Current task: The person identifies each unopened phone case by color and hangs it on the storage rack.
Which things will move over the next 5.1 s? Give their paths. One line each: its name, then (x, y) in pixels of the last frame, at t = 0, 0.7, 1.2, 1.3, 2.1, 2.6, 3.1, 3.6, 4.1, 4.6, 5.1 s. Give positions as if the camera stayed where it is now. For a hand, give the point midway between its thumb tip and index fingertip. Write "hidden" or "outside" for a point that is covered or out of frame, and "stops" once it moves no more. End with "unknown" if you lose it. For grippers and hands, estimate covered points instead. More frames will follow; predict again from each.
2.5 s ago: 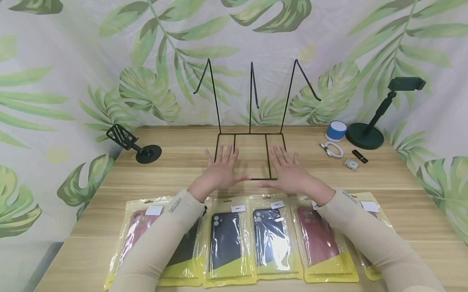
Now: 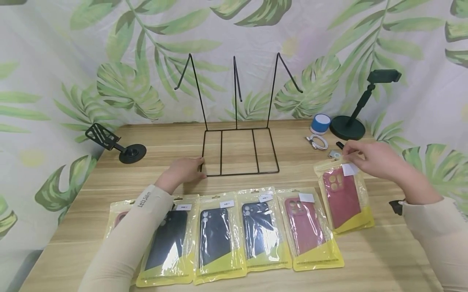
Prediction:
red phone case in yellow pouch: (344, 195) (315, 138) (289, 120) (289, 121) (273, 100) (268, 88) stops
red phone case in yellow pouch: (308, 227) (308, 227) (308, 227) (308, 227) (308, 227) (308, 227) (308, 227) (308, 227) (307, 230) (306, 212) (306, 190)
right hand: (335, 157) (328, 110) (306, 90) (303, 89) (286, 71) (281, 62) (293, 84) (288, 176) (292, 191) (300, 174) (305, 154)

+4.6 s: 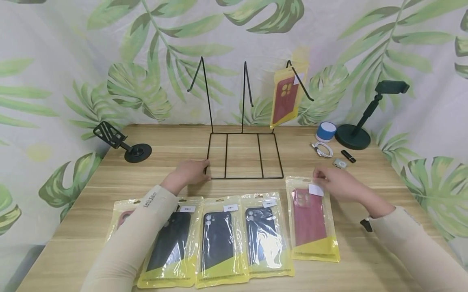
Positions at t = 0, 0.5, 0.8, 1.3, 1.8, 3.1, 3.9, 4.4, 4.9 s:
red phone case in yellow pouch: (312, 218) (313, 196) (306, 170) (302, 129) (294, 120) (283, 99) stops
right hand: (306, 179) (313, 160) (319, 145) (318, 101) (306, 91) (294, 71) (276, 159) (264, 194) (265, 194)

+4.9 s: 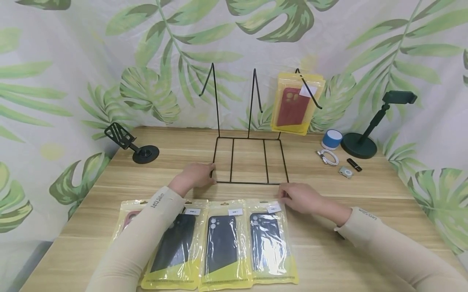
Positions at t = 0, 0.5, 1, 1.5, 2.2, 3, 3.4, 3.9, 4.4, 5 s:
black phone case in yellow pouch: (270, 241) (269, 218) (268, 163) (256, 143) (253, 130) (249, 107) stops
right hand: (271, 199) (274, 176) (281, 141) (273, 114) (269, 105) (259, 84) (260, 80) (261, 116) (240, 181) (234, 204)

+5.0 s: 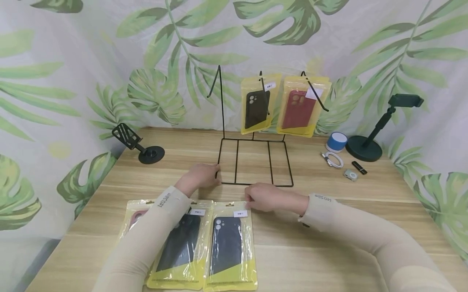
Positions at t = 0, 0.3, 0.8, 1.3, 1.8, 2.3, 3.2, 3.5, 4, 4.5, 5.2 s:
black phone case in yellow pouch: (229, 245) (235, 237) (254, 199) (264, 169) (265, 146) (264, 138) (261, 111) (260, 110) (268, 107) stops
right hand: (239, 205) (244, 198) (259, 162) (272, 144) (285, 119) (278, 110) (271, 86) (273, 87) (275, 166) (280, 178) (279, 177)

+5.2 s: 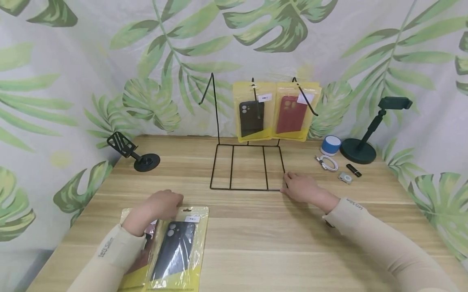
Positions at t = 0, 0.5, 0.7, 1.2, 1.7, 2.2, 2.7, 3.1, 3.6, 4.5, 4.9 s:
black phone case in yellow pouch: (175, 251) (192, 234) (212, 219) (246, 170) (261, 153) (257, 148) (256, 132) (253, 125) (254, 119) stops
left hand: (168, 211) (184, 192) (193, 181) (224, 145) (242, 123) (241, 116) (241, 105) (240, 99) (236, 93) (193, 176) (148, 199)

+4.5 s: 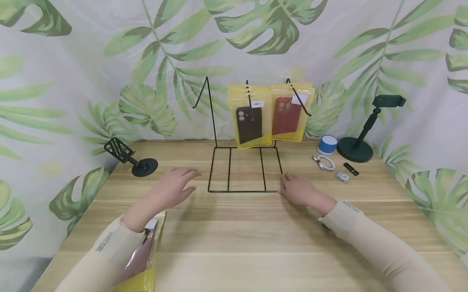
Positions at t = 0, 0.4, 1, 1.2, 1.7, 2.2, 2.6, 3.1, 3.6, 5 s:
red phone case in yellow pouch: (141, 255) (141, 255) (134, 255) (134, 256) (142, 248) (171, 235) (212, 211) (248, 180) (305, 159) hidden
left hand: (190, 179) (145, 204) (125, 216) (121, 217) (133, 208) (156, 191) (189, 177) (225, 152) (284, 124) unknown

